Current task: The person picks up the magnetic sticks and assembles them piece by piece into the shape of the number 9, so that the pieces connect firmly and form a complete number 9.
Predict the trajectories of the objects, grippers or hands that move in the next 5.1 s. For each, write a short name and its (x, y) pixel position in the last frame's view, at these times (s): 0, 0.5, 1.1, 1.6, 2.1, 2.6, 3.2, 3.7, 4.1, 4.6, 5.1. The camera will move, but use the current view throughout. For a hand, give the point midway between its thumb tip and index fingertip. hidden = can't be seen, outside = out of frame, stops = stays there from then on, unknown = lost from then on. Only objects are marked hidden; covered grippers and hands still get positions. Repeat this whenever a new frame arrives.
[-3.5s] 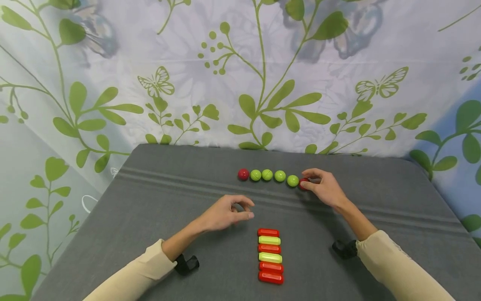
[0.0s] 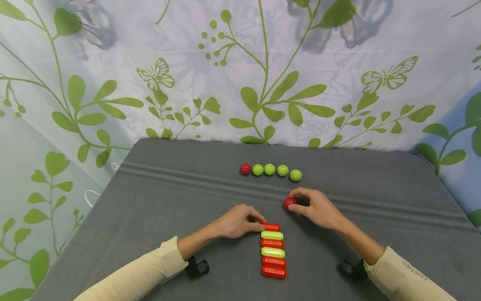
red magnetic stick: (270, 227) (270, 219) (276, 202) stops
left hand: (268, 228) (270, 219) (275, 202) (274, 201) (274, 201) (271, 196) (249, 165) (251, 167) (250, 168) (250, 168) (250, 175)

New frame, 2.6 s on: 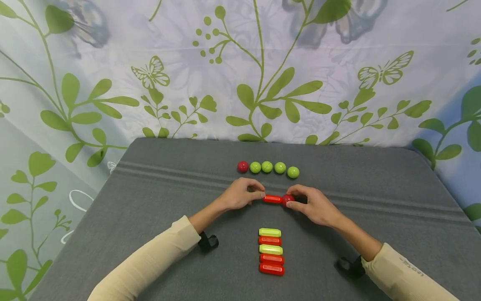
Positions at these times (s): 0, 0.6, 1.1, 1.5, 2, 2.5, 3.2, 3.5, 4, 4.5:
red magnetic ball: (243, 166) (243, 166) (243, 166) (242, 167) (242, 167) (244, 174) (252, 191) (253, 194) stops
left hand: (268, 194) (246, 163) (248, 165) (248, 166) (247, 166) (247, 173) (256, 191) (257, 194) stops

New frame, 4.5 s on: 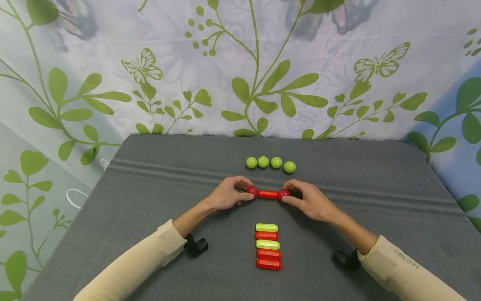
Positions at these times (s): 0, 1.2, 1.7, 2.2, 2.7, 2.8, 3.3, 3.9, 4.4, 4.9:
lime green magnetic stick: (267, 227) (267, 227) (267, 227) (267, 227) (251, 216) (245, 213) (245, 212) stops
left hand: (257, 192) (254, 190) (264, 211) (267, 225) (252, 214) (247, 211) (248, 215) (252, 205) stops

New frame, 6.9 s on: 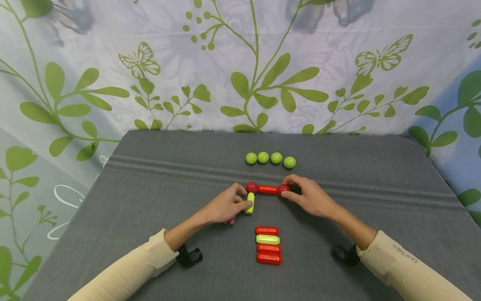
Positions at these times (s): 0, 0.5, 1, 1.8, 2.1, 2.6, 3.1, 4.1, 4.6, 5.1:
lime green magnetic ball: (251, 158) (251, 158) (251, 158) (251, 158) (251, 158) (251, 158) (251, 158) (250, 161) (245, 165) (246, 175)
left hand: (253, 200) (252, 200) (251, 199) (251, 170) (254, 160) (257, 156) (257, 158) (255, 161) (250, 165) (250, 175)

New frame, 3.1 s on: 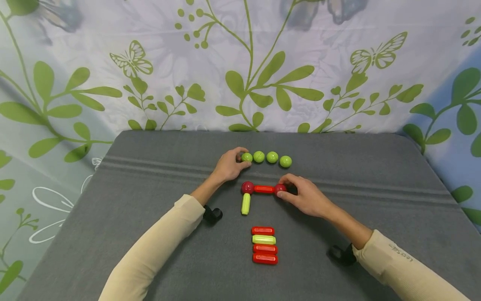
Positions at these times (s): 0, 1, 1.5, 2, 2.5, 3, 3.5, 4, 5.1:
lime green magnetic ball: (247, 158) (245, 161) (241, 165) (242, 175) (242, 188) (242, 201) (243, 212) (240, 218) (244, 219)
left hand: (253, 158) (250, 161) (245, 165) (246, 175) (248, 189) (247, 203) (249, 215) (248, 221) (254, 222)

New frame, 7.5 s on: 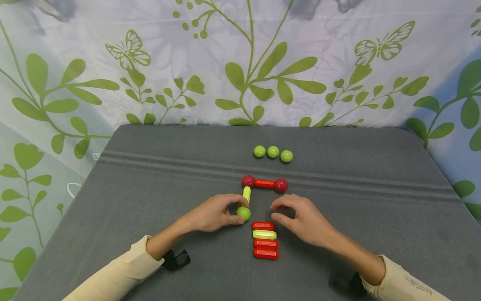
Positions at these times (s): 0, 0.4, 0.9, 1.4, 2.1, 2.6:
right hand: (275, 215) (271, 224) (271, 225) (273, 221) (269, 219) (268, 220)

